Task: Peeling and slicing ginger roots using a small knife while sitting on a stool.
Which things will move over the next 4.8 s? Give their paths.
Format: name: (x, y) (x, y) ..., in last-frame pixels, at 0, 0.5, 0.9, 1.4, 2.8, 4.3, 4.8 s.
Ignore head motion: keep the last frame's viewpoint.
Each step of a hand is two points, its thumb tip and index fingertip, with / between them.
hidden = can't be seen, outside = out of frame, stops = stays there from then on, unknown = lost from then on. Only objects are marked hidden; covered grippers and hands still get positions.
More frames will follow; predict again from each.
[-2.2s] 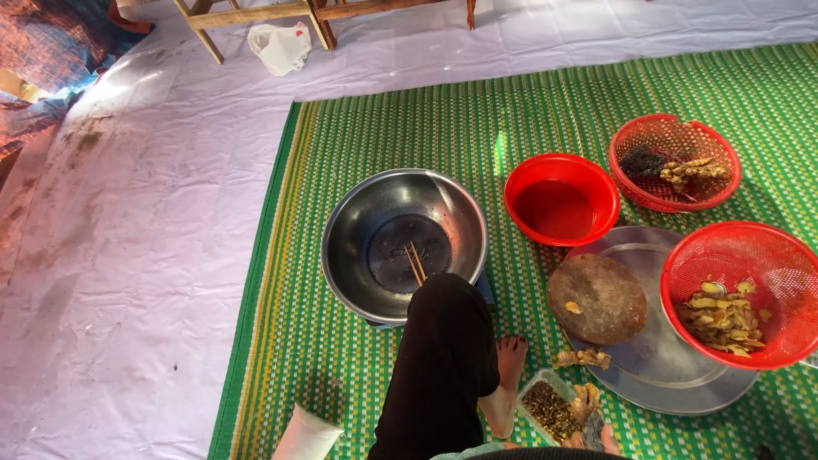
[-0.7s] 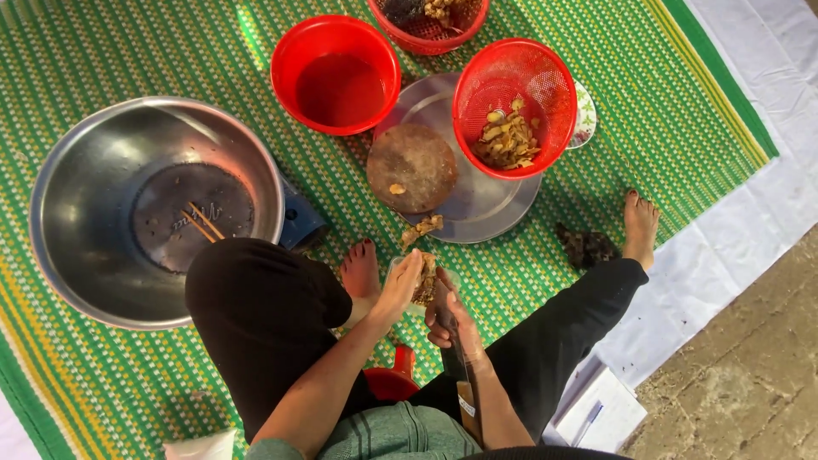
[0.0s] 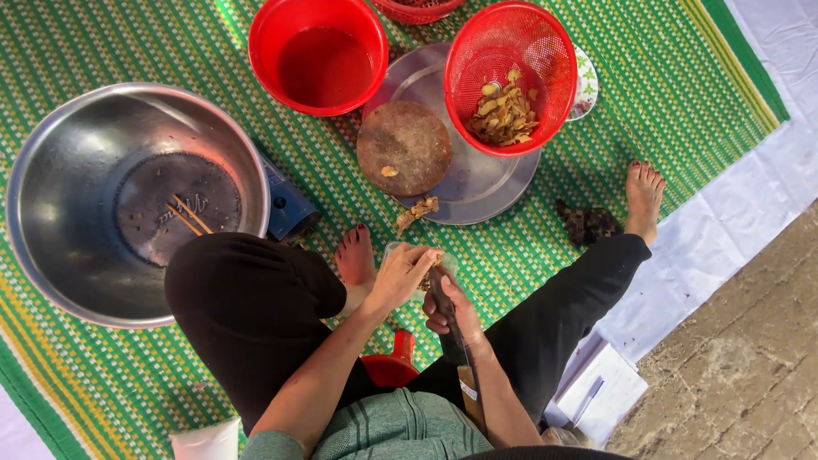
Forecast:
left hand: (434, 248)/(442, 256) (422, 239)/(430, 250) (429, 243)/(434, 256) (421, 241)/(427, 237) (422, 242)/(427, 242) (425, 236)/(434, 251) (418, 239)/(427, 253)
right hand: (446, 276)/(433, 260) (437, 282)/(432, 261) (447, 279)/(432, 258) (445, 278)/(436, 259) (448, 277)/(431, 278) (444, 282)/(435, 261) (447, 280)/(435, 262)

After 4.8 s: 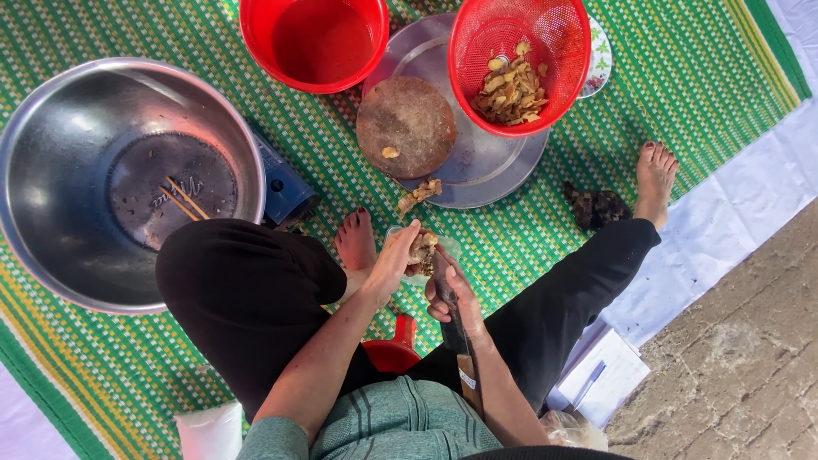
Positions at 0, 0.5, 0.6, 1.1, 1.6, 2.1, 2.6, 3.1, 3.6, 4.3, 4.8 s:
left hand: (420, 223)/(429, 238) (413, 224)/(425, 238) (420, 227)/(427, 240) (424, 231)/(430, 242) (418, 234)/(426, 235) (428, 238)/(424, 228) (420, 233)/(419, 231) (430, 234)/(430, 227) (411, 228)/(417, 227) (435, 233)/(417, 242) (435, 232)/(434, 251)
right hand: (450, 266)/(437, 247) (438, 263)/(429, 247) (434, 265)/(430, 248) (443, 264)/(430, 253) (445, 261)/(432, 253) (450, 259)/(425, 268) (443, 262)/(431, 245) (445, 264)/(431, 248) (454, 257)/(429, 258) (455, 259)/(430, 253) (455, 259)/(438, 253)

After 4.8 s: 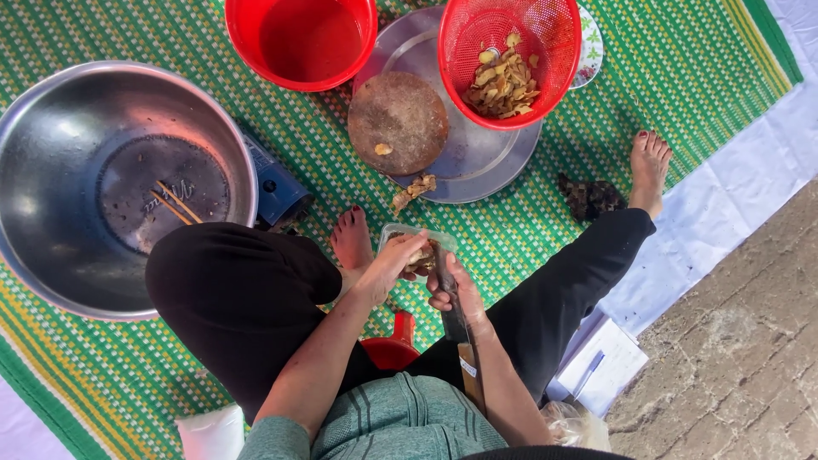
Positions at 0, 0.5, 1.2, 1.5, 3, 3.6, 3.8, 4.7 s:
left hand: (430, 229)/(429, 248) (423, 230)/(424, 247) (421, 226)/(423, 246) (418, 224)/(418, 248) (427, 226)/(428, 242) (409, 227)/(418, 242) (419, 224)/(422, 246) (419, 243)/(432, 239)
right hand: (450, 255)/(433, 249) (447, 253)/(424, 275) (436, 260)/(429, 248) (444, 260)/(421, 266) (451, 258)/(435, 241) (441, 260)/(431, 248) (432, 261)/(426, 247) (444, 266)/(433, 252)

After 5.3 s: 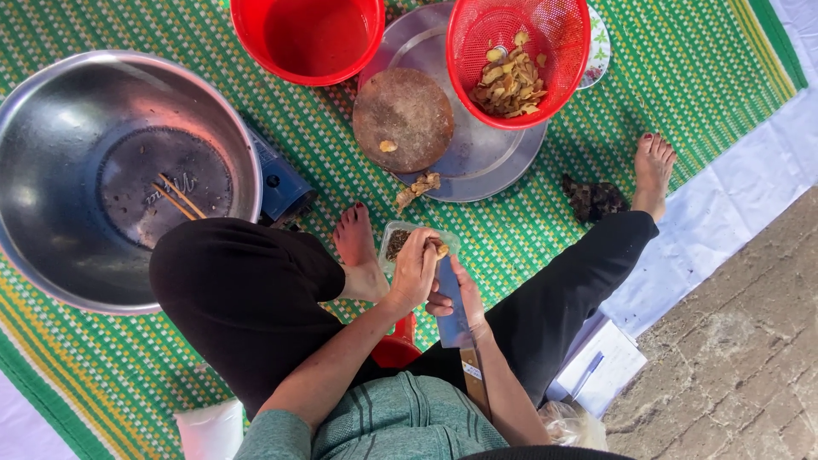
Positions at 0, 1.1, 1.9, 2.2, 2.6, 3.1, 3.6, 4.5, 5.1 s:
knobby ginger root piece: (437, 248) (434, 246) (428, 245) (428, 245) (428, 246) (431, 245) (426, 244) stops
left hand: (428, 242)/(438, 237) (425, 232)/(437, 236) (415, 239)/(430, 233) (414, 237)/(428, 233) (412, 235)/(424, 231) (420, 237)/(433, 230) (418, 233)/(430, 231) (423, 232)/(432, 236) (415, 232)/(425, 232)
right hand: (454, 257)/(430, 272) (458, 254)/(437, 280) (444, 258)/(437, 242) (450, 257)/(433, 282) (438, 269)/(428, 259) (456, 249)/(442, 276) (445, 257)/(436, 240) (441, 259)/(429, 245) (433, 261)/(428, 243)

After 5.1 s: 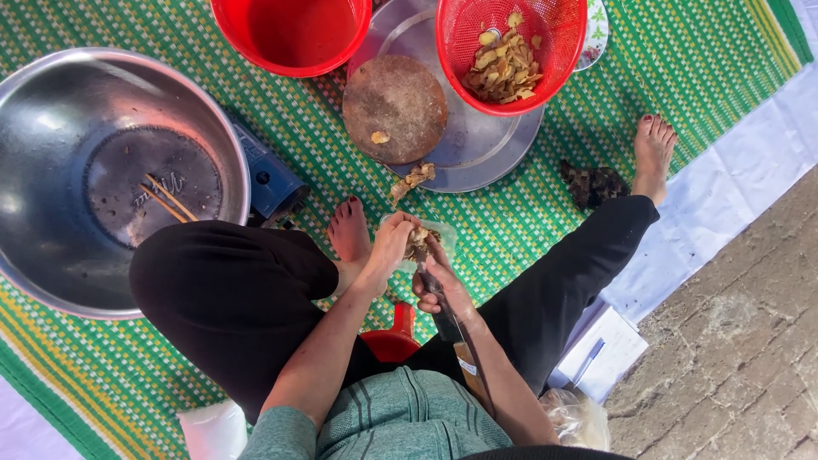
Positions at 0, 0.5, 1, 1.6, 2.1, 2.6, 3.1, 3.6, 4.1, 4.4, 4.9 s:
right hand: (428, 256)/(424, 237) (437, 248)/(431, 256) (443, 248)/(426, 242) (444, 252)/(431, 233) (444, 247)/(421, 253) (435, 255)/(426, 238) (438, 254)/(429, 234) (445, 250)/(426, 241) (452, 250)/(429, 242) (448, 254)/(432, 233) (446, 254)/(429, 234)

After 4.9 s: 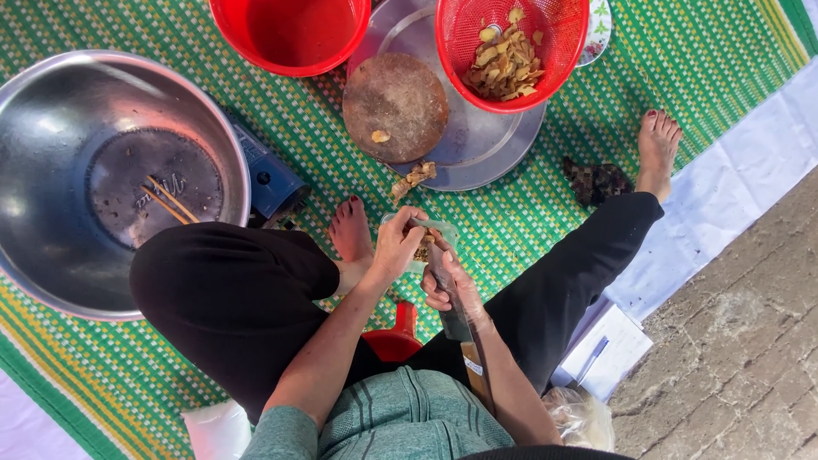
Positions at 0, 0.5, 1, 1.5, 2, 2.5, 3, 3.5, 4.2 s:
knobby ginger root piece: (426, 238) (417, 232) (418, 234) (427, 225) (417, 215) (418, 219) (423, 221) (422, 225) (416, 222)
left hand: (418, 230)/(425, 220) (417, 222)/(424, 223) (414, 222)/(423, 224) (424, 228)/(431, 207) (410, 216)/(413, 200) (425, 220)/(419, 211) (436, 223)/(428, 212) (435, 223)/(430, 213) (421, 225)/(417, 206)
right hand: (446, 252)/(429, 232) (455, 247)/(440, 237) (454, 246)/(439, 232) (447, 244)/(439, 229) (453, 243)/(435, 228) (456, 240)/(437, 232) (449, 246)/(434, 239) (455, 243)/(428, 260) (446, 247)/(434, 234)

